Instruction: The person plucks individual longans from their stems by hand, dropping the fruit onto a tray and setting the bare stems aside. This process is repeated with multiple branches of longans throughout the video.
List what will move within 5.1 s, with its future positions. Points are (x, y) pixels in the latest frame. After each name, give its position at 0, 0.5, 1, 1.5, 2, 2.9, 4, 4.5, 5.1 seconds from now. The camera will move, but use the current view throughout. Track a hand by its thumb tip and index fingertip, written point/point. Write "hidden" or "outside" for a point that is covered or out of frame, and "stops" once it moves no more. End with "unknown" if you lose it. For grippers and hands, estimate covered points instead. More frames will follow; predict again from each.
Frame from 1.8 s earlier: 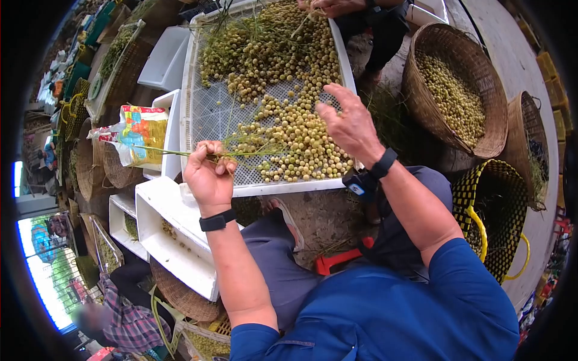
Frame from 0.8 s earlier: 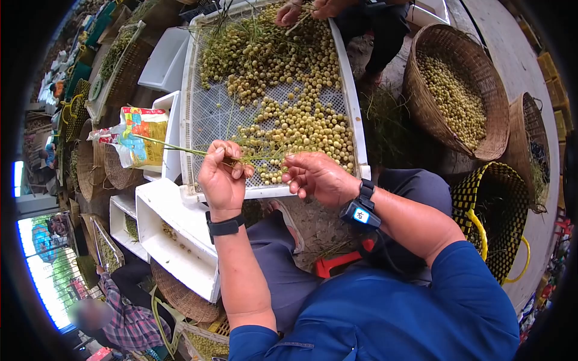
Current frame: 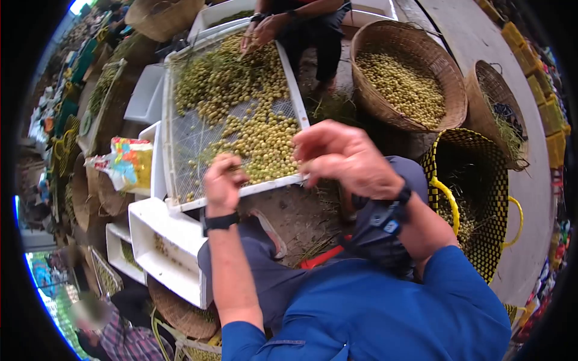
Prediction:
long-stemmed longan branch with fruit cluster: (204, 118) (204, 118) (204, 118) (204, 118) (207, 125) (229, 186) (213, 147) (212, 152) (214, 153)
left hand: (227, 159)/(229, 158) (318, 170)/(307, 163) (177, 202)/(180, 194) (189, 175)/(189, 180) (203, 157)/(205, 160) (162, 244)/(168, 245) (202, 135)/(214, 136) (205, 142)/(216, 147) (212, 143)/(218, 144)
right hand: (310, 165)/(295, 148) (372, 148)/(369, 138) (338, 178)/(332, 166) (320, 242)/(314, 236) (309, 220)/(303, 217) (277, 195)/(269, 168) (251, 132)/(250, 133) (226, 148)/(223, 147) (228, 141)/(229, 143)

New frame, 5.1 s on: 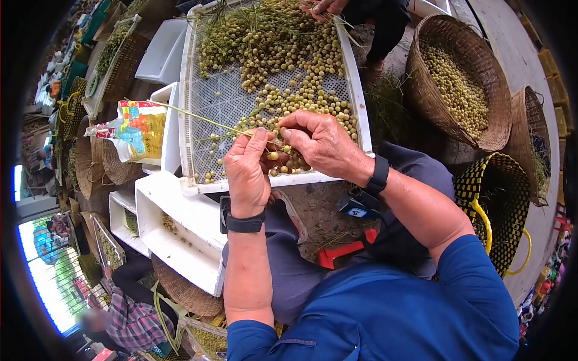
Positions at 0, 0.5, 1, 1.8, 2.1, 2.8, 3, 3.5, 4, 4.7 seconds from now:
long-stemmed longan branch with fruit cluster: (251, 135) (235, 138) (242, 134) (240, 135) (244, 136) (262, 137) (257, 135) (298, 144) (284, 141) (293, 140)
left hand: (259, 131)/(268, 133) (236, 133)/(246, 134) (244, 130)/(254, 130) (246, 129)/(255, 128) (250, 132)/(256, 130) (268, 131)/(278, 130) (264, 130)/(273, 129) (311, 156)/(316, 155) (289, 138)/(293, 132) (308, 143)/(312, 146)
right hand: (286, 133)/(284, 133) (297, 122)/(308, 104) (314, 322)/(326, 308) (301, 310)/(296, 309) (312, 142)/(304, 140) (305, 138)/(305, 136) (306, 132)/(307, 138) (259, 208)/(250, 205) (302, 135)/(298, 131) (318, 148)/(313, 144)

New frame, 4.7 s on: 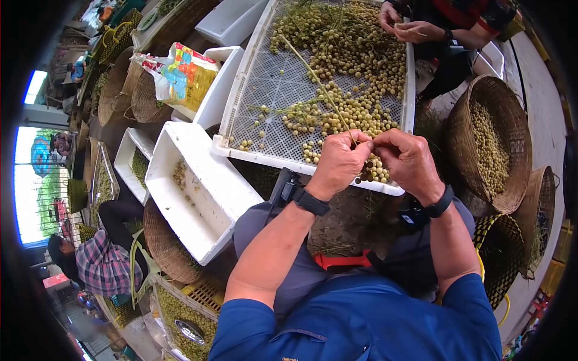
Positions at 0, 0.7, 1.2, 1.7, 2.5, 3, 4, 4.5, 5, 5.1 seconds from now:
long-stemmed longan branch with fruit cluster: (350, 137) (333, 129) (318, 123) (323, 125) (308, 128) (306, 121) (309, 120) (319, 113) (306, 109) (308, 110)
left hand: (371, 143)/(373, 147) (345, 159)/(354, 154) (321, 110)/(329, 121) (334, 116)/(342, 128) (314, 110)/(328, 134) (304, 103)/(321, 120) (328, 120)/(332, 106) (349, 128)/(351, 122) (327, 111)/(330, 107) (331, 114)/(332, 110)
right hand: (382, 149)/(379, 144) (334, 168)/(317, 147) (381, 127)/(356, 144) (369, 132)/(355, 149) (371, 128)/(361, 136) (368, 138)/(350, 147) (369, 136)/(360, 139) (370, 134)/(366, 139) (386, 134)/(377, 140) (378, 133)/(365, 143)

